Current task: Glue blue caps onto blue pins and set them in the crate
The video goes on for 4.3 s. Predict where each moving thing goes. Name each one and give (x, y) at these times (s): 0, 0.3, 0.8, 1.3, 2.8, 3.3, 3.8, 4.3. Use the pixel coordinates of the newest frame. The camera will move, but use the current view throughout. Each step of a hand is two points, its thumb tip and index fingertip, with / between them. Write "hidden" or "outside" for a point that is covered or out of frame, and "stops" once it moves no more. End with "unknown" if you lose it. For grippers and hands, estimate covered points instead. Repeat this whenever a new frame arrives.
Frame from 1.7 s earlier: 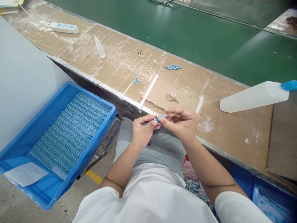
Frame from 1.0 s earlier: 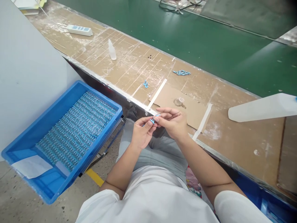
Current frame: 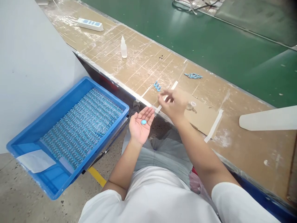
round blue cap: (143, 122) (147, 123) (157, 127) (172, 125) (161, 114) (164, 117) (174, 121) (177, 122)
small blue pin: hidden hidden hidden hidden hidden (201, 81) (205, 101) (200, 100)
left hand: (138, 112)/(148, 108) (142, 112)/(153, 107) (156, 119)/(165, 112) (173, 126)/(174, 120) (161, 115)/(159, 112) (163, 118)/(162, 114) (174, 123)/(172, 118) (176, 122)/(174, 119)
right hand: (160, 97)/(162, 93) (150, 129)/(147, 123) (163, 130)/(160, 121) (174, 125)/(171, 120) (186, 74)/(183, 72) (199, 82)/(201, 79) (208, 100)/(208, 96) (202, 102)/(202, 98)

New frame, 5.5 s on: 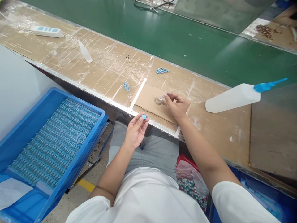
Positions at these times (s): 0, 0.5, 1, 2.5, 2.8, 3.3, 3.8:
round blue cap: (144, 116) (150, 118) (148, 120) (146, 121) (147, 122) (146, 126) (146, 136)
small blue pin: (164, 96) (159, 113) (153, 118) (152, 120) (153, 121) (151, 123) (151, 130)
left hand: (143, 118)/(143, 114) (148, 118)/(149, 114) (146, 120)/(147, 116) (146, 122)/(145, 118) (147, 125)/(147, 118) (146, 128)/(144, 124) (146, 139)/(142, 133)
right hand: (166, 95)/(167, 93) (161, 115)/(163, 108) (154, 121)/(157, 115) (150, 124)/(153, 116) (150, 124)/(153, 117) (149, 126)/(151, 120) (147, 133)/(148, 123)

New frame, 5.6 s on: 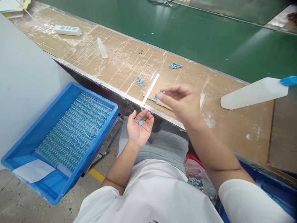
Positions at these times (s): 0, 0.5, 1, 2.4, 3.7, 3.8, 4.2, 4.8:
round blue cap: (155, 99) (148, 83) (145, 76) stops
small blue pin: (161, 94) (144, 75) stops
round blue cap: (141, 123) (124, 123) (128, 119) (151, 116) (142, 105) (142, 106) (145, 108) (152, 112)
small blue pin: hidden hidden hidden hidden (176, 60) (177, 58) (181, 76) (182, 90)
left hand: (137, 111)/(145, 111) (126, 118)/(127, 117) (126, 113)/(129, 110) (151, 117)/(151, 112) (142, 106)/(141, 103) (142, 106)/(141, 103) (144, 109)/(144, 105) (152, 113)/(150, 108)
right hand: (156, 97)/(160, 90) (146, 75)/(146, 72) (148, 74)/(146, 68) (153, 119)/(157, 112) (177, 62)/(175, 59) (179, 60)/(177, 57) (180, 77)/(181, 74) (183, 91)/(183, 88)

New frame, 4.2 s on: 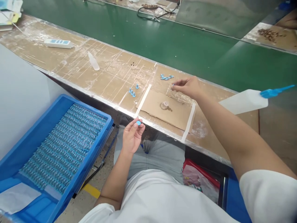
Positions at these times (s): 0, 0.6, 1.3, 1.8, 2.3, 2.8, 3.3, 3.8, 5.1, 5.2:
round blue cap: (138, 123) (145, 126) (147, 126) (147, 125) (156, 119) (160, 126) (159, 126) (158, 126) (157, 131) (158, 131)
small blue pin: (172, 87) (174, 101) (169, 101) (170, 101) (176, 110) (168, 124) (166, 125) (165, 125) (163, 131) (164, 130)
left hand: (137, 124)/(137, 119) (145, 128)/(143, 122) (145, 126)/(146, 123) (146, 126)/(146, 122) (155, 120)/(155, 116) (159, 127)/(159, 121) (159, 127)/(159, 123) (158, 128)/(158, 122) (160, 136)/(156, 128) (160, 136)/(156, 128)
right hand: (171, 88)/(172, 86) (174, 102)/(175, 99) (171, 104)/(170, 101) (170, 103)/(170, 100) (178, 112)/(179, 105) (170, 127)/(175, 123) (167, 129)/(173, 123) (165, 129)/(171, 124) (161, 134)/(167, 130) (162, 134)/(167, 130)

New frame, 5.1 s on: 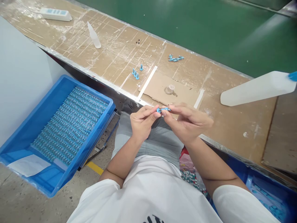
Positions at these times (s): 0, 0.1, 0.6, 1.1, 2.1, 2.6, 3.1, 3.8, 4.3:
round blue cap: (159, 110) (160, 110) (160, 115) (160, 118) (165, 124) (159, 127) (152, 113) (140, 127) (96, 152)
small blue pin: (165, 110) (166, 109) (167, 114) (168, 114) (172, 117) (165, 118) (158, 110) (147, 124) (97, 147)
left hand: (161, 115)/(157, 107) (161, 115)/(157, 107) (163, 119)/(157, 112) (164, 122)/(157, 116) (167, 127)/(161, 122) (162, 129)/(154, 124) (153, 121)/(148, 113) (142, 132)/(137, 130) (98, 160)/(90, 158)
right hand: (163, 114)/(170, 108) (163, 114)/(170, 108) (164, 119)/(169, 112) (164, 119)/(170, 103) (168, 123)/(173, 110) (158, 122)/(158, 107) (157, 110)/(165, 100) (142, 124)/(147, 115) (99, 142)/(95, 137)

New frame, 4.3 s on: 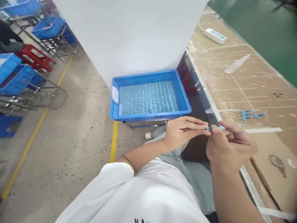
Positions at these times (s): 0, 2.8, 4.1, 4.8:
left hand: (208, 135)/(207, 128) (124, 103)/(122, 102) (121, 101)/(120, 101) (135, 112)/(135, 112)
right hand: (212, 126)/(221, 122) (162, 128)/(163, 126) (166, 129)/(166, 126) (209, 134)/(214, 127)

